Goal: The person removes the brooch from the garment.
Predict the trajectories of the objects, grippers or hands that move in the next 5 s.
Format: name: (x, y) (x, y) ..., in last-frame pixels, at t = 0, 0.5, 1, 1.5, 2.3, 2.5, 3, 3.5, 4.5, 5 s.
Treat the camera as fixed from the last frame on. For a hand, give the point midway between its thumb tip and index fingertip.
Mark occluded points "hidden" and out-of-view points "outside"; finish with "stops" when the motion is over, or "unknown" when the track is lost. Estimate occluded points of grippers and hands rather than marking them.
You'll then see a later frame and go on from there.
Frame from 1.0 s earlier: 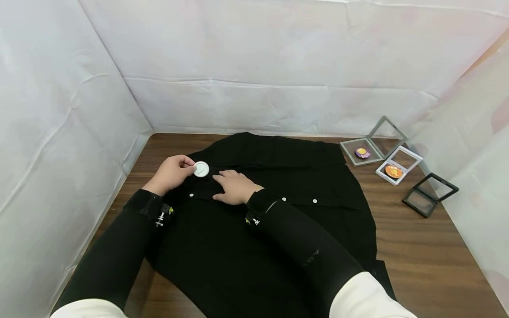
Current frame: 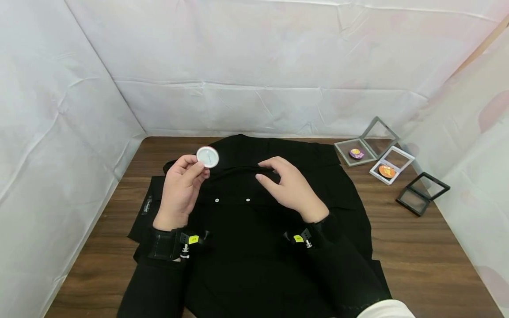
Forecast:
round red brooch with white back: (208, 157) (238, 163) (256, 173) (260, 179) (264, 183) stops
left hand: (200, 163) (228, 171) (248, 181) (251, 183) (253, 187) stops
right hand: (256, 171) (263, 173) (269, 175) (269, 182) (263, 188) (264, 188) (265, 189) (266, 187) stops

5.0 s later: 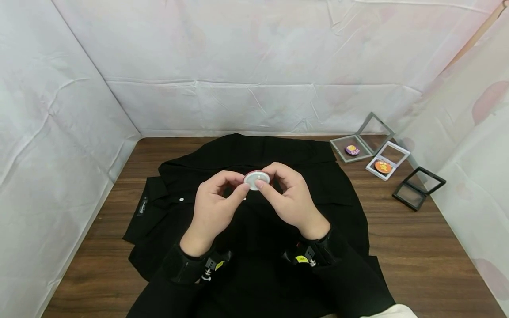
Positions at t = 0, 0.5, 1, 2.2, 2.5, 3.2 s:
round red brooch with white back: (257, 180) (253, 181) (255, 183) (272, 188) (284, 184) (353, 174)
left hand: (246, 184) (242, 184) (241, 183) (241, 195) (219, 201) (209, 203)
right hand: (255, 183) (251, 184) (251, 186) (265, 194) (279, 186) (349, 174)

